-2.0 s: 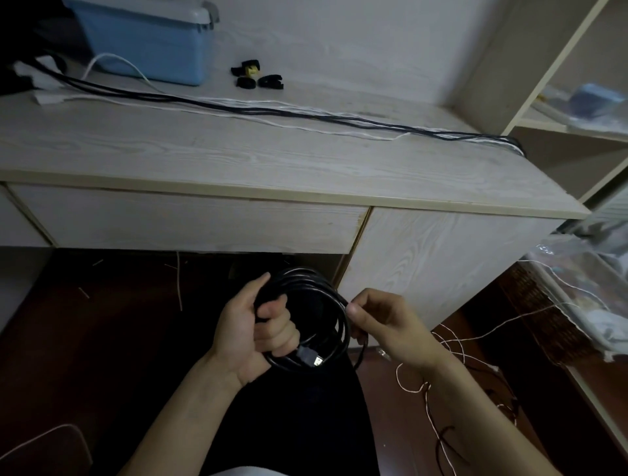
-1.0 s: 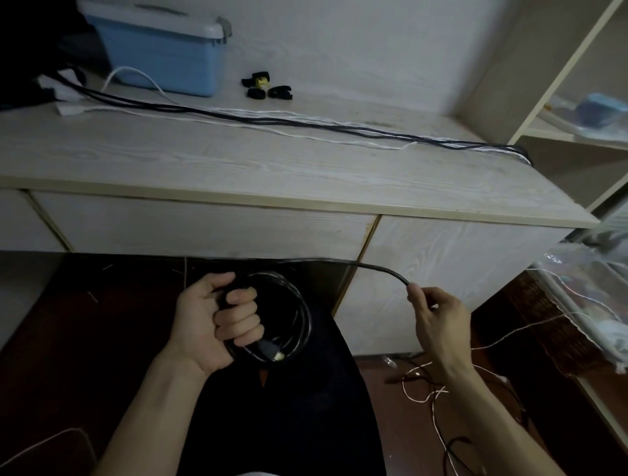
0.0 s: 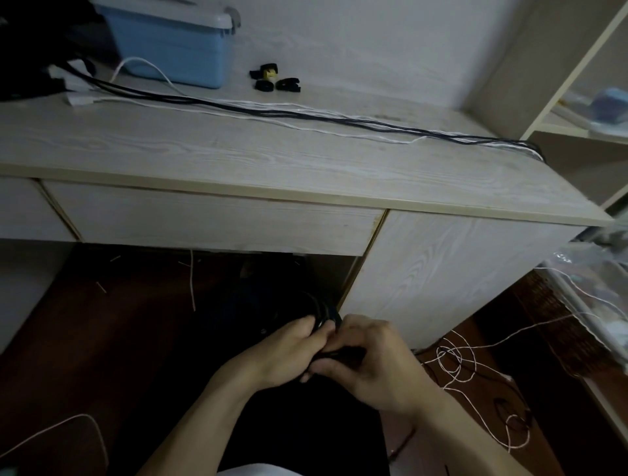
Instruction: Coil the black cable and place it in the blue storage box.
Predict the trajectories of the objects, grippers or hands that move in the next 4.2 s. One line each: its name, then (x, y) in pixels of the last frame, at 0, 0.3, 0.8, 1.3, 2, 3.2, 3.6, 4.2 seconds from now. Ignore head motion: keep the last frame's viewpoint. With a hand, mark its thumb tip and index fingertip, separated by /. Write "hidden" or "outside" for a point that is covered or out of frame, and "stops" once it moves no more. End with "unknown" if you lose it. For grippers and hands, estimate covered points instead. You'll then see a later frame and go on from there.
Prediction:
black HDMI cable: (319, 319) (316, 357) (334, 342) (334, 336) (255, 283) (307, 358) (295, 308) (304, 309)
left hand: (336, 321)/(327, 349) (338, 320)/(328, 358) (331, 290)/(330, 324) (331, 287)/(333, 311) (204, 252)/(222, 273) (320, 313)/(302, 345) (263, 263)/(265, 293) (287, 273)/(292, 292)
right hand: (312, 361)/(312, 352) (337, 328)/(343, 303) (342, 316)/(333, 311) (343, 309)/(339, 300) (383, 301)/(383, 303) (354, 317)/(366, 324) (344, 313)/(346, 300) (325, 337)/(324, 336)

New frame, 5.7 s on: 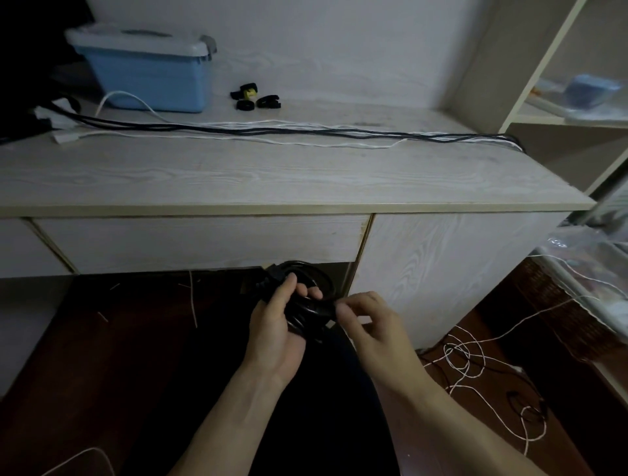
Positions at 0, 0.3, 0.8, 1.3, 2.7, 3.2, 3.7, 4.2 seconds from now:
black HDMI cable: (302, 302) (310, 287) (323, 276) (307, 275) (260, 113) (227, 115) (214, 105) (224, 92)
black velcro cable tie: (245, 105) (245, 105) (245, 105) (245, 105) (245, 105) (246, 96) (246, 84) (246, 69)
left hand: (298, 275)/(304, 292) (298, 255)/(305, 275) (311, 242)/(322, 265) (335, 253)/(316, 252) (241, 50)/(257, 91) (211, 73)/(213, 88) (192, 76)/(198, 89) (193, 52)/(215, 82)
right hand: (337, 307)/(333, 306) (336, 318)/(343, 288) (347, 306)/(366, 276) (363, 271)/(365, 221) (277, 71)/(267, 78) (229, 69)/(226, 85) (245, 105)/(246, 110) (242, 51)/(238, 58)

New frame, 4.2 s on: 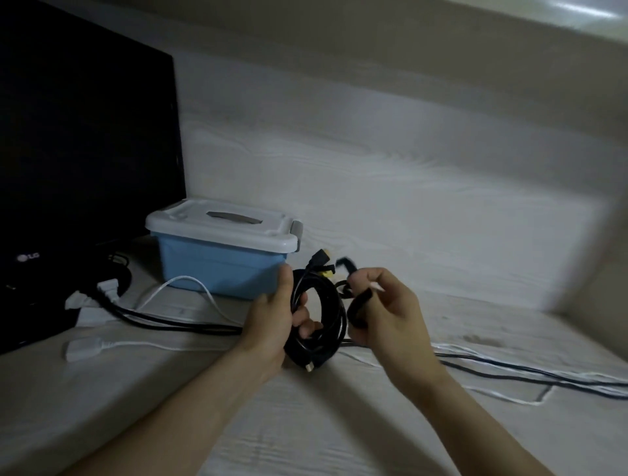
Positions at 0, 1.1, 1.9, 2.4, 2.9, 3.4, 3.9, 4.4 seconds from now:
black HDMI cable: (317, 317) (335, 322) (349, 327) (354, 331) (351, 329) (353, 328) (362, 317) (356, 318)
black velcro cable tie: (355, 294) (363, 343) (357, 334) (354, 342) (351, 328) (344, 314) (350, 323) (345, 325)
left hand: (287, 262)/(307, 302) (338, 306)/(329, 342) (360, 314)/(356, 322) (338, 286)/(337, 319) (334, 311)/(355, 308) (348, 306)/(344, 316) (368, 333)/(351, 317) (358, 333)/(349, 318)
right hand: (357, 276)/(351, 287) (353, 338)/(346, 348) (354, 340)/(351, 359) (357, 352)/(363, 348) (353, 317)/(351, 325) (344, 316)/(323, 323) (362, 304)/(330, 307) (358, 311)/(349, 335)

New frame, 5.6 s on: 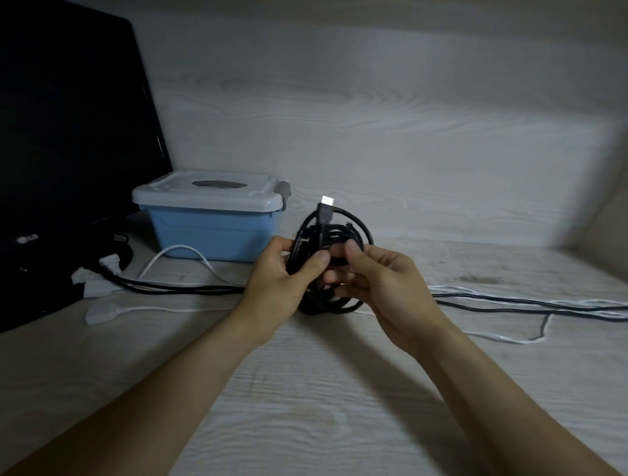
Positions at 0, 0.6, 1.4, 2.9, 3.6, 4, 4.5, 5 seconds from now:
black HDMI cable: (332, 263) (328, 283) (365, 297) (322, 264) (319, 267) (335, 276) (354, 290) (340, 269)
black velcro cable tie: (336, 261) (350, 227) (363, 255) hidden (325, 265) (330, 255) (336, 251) (314, 237)
left hand: (326, 252)/(312, 248) (330, 257)/(312, 259) (379, 318)/(360, 286) (309, 234)/(302, 257) (312, 241)/(307, 260) (326, 245)/(324, 264) (346, 254)/(334, 276) (329, 245)/(331, 253)
right hand: (348, 242)/(330, 255) (339, 253)/(336, 253) (354, 255)/(363, 276) (321, 273)/(333, 248) (327, 271)/(328, 289) (340, 253)/(328, 272) (347, 250)/(338, 269) (364, 251)/(357, 253)

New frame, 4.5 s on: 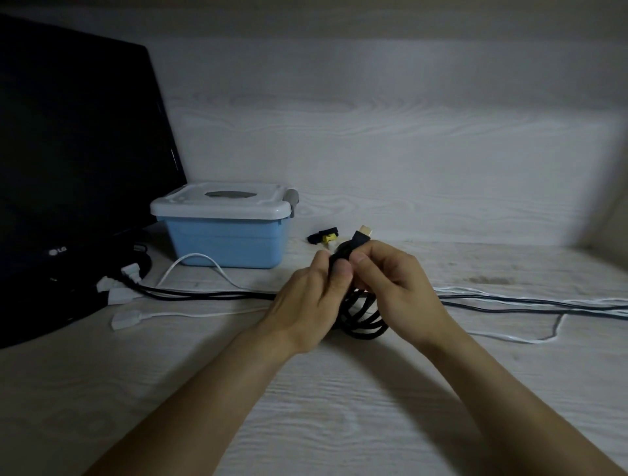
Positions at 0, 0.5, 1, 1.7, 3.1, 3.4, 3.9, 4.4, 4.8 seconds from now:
black HDMI cable: (359, 292) (346, 273) (351, 278) (362, 270) (360, 255) (393, 245) (446, 244) (439, 226) (439, 236)
blue storage box: (227, 240) (227, 240) (227, 240) (227, 240) (228, 236) (269, 244) (316, 271) (326, 265) (329, 262)
white box lid with grey handle: (226, 198) (226, 198) (226, 198) (226, 198) (226, 195) (267, 197) (325, 212) (321, 234) (325, 232)
black velcro cable tie: (341, 255) (320, 243) (329, 263) (342, 271) (387, 245) hidden hidden hidden hidden
left hand: (350, 258)/(340, 279) (335, 250)/(337, 258) (342, 249)/(345, 263) (334, 251)/(350, 258) (248, 221)/(252, 202) (288, 232)/(296, 212) (364, 272)/(376, 245) (236, 220)/(244, 232) (233, 226)/(241, 241)
right hand: (351, 254)/(343, 273) (367, 254)/(361, 256) (343, 265)/(341, 261) (343, 256)/(358, 256) (374, 253)/(381, 249) (401, 245)/(414, 232) (398, 230)/(402, 242) (422, 243)/(409, 260) (402, 236)/(405, 267)

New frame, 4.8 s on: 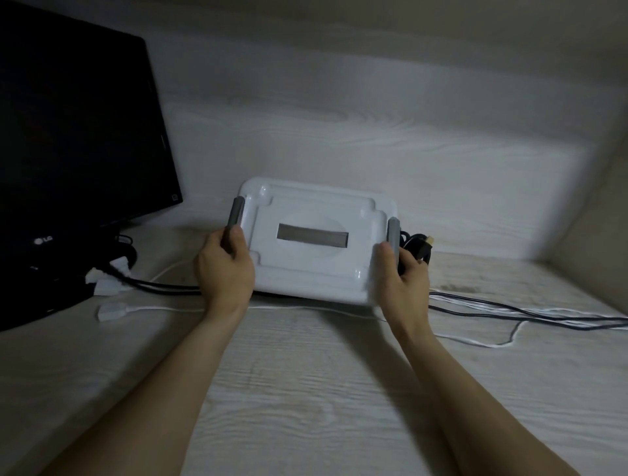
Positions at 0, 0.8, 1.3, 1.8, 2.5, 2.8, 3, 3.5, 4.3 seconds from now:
black HDMI cable: (416, 248) (421, 248) (424, 250) (425, 235) (499, 236) (493, 261) (496, 262) (391, 200) (259, 223)
blue storage box: (316, 267) (319, 269) (320, 281) (314, 271) (314, 245) (282, 240) (280, 239) (271, 218) (260, 223)
white box lid with grey handle: (314, 238) (318, 240) (322, 228) (323, 223) (428, 157) (403, 226) (406, 242) (400, 244) (388, 247)
left hand: (226, 227)/(232, 240) (220, 244)/(234, 249) (267, 239)/(248, 208) (268, 228)/(246, 204) (241, 232)/(236, 212) (206, 230)/(203, 213) (203, 229)/(201, 212) (202, 216)/(207, 199) (189, 217)/(185, 207)
right hand: (383, 246)/(384, 275) (411, 240)/(410, 275) (397, 234)/(385, 246) (360, 277)/(374, 246) (442, 227)/(457, 225) (427, 256)/(443, 252) (459, 269)/(453, 246) (378, 242)/(356, 226) (256, 283)/(264, 244)

